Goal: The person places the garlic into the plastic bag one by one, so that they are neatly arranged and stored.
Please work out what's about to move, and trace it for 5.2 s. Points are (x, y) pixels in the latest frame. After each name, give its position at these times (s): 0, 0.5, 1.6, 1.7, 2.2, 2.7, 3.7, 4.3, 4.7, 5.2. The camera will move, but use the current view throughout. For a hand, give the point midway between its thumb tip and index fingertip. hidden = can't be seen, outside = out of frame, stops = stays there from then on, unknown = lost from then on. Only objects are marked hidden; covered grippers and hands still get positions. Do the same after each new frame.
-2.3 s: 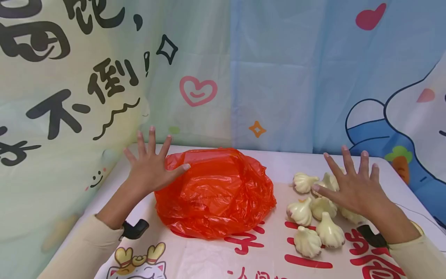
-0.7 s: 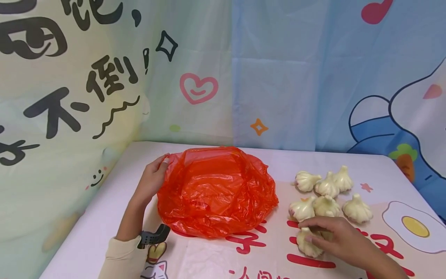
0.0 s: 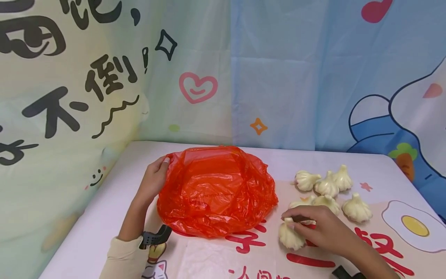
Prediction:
white garlic bulb: (291, 235) (261, 218) (224, 176) (219, 174) (212, 168) (209, 163) (198, 164) stops
right hand: (288, 219) (264, 202) (229, 165) (226, 163) (218, 155) (217, 151) (210, 161) (209, 160) (208, 159) (210, 166)

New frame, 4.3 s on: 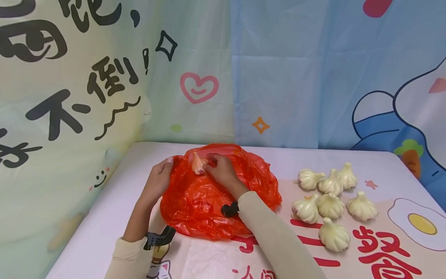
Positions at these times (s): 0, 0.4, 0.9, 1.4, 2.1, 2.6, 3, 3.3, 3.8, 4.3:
right hand: (211, 160) (211, 159) (213, 166) (225, 175) (256, 192) (287, 203) (325, 207) (336, 211) (329, 221) (328, 221)

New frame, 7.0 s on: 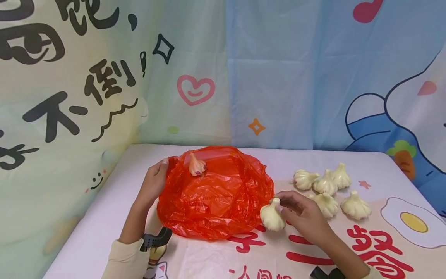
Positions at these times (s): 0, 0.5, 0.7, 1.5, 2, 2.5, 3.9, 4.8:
white garlic bulb: (272, 216) (259, 205) (254, 197) (236, 175) (220, 174) (216, 165) (213, 162) (211, 162)
right hand: (279, 200) (267, 190) (264, 182) (245, 162) (227, 161) (224, 154) (221, 157) (219, 157)

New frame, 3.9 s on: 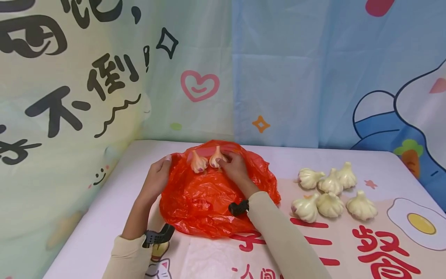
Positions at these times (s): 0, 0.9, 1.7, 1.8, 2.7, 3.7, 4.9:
right hand: (225, 154) (222, 154) (223, 163) (225, 165) (267, 184) (307, 187) (300, 201)

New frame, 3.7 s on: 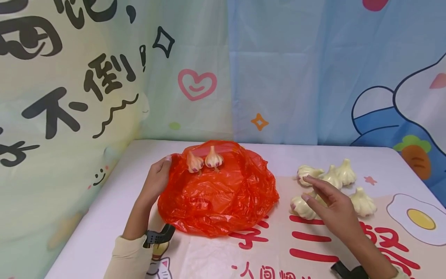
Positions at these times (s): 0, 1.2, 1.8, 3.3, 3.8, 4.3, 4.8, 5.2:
white garlic bulb: (303, 207) (300, 211) (298, 214) (274, 193) (256, 183) (238, 174) (224, 171) (227, 167)
right hand: (306, 184) (299, 198) (298, 200) (277, 183) (260, 171) (240, 163) (229, 163) (233, 160)

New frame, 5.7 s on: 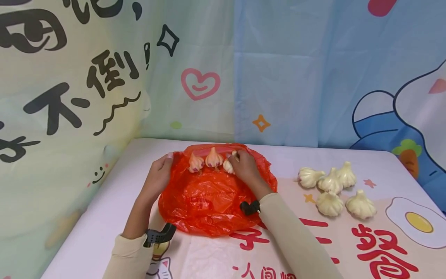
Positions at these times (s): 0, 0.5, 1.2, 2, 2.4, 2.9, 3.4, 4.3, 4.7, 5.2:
white garlic bulb: (230, 164) (232, 162) (233, 156) stops
right hand: (237, 157) (238, 156) (240, 150) (238, 152) (238, 151) (240, 150) (238, 147) (253, 160) (272, 174) (303, 186)

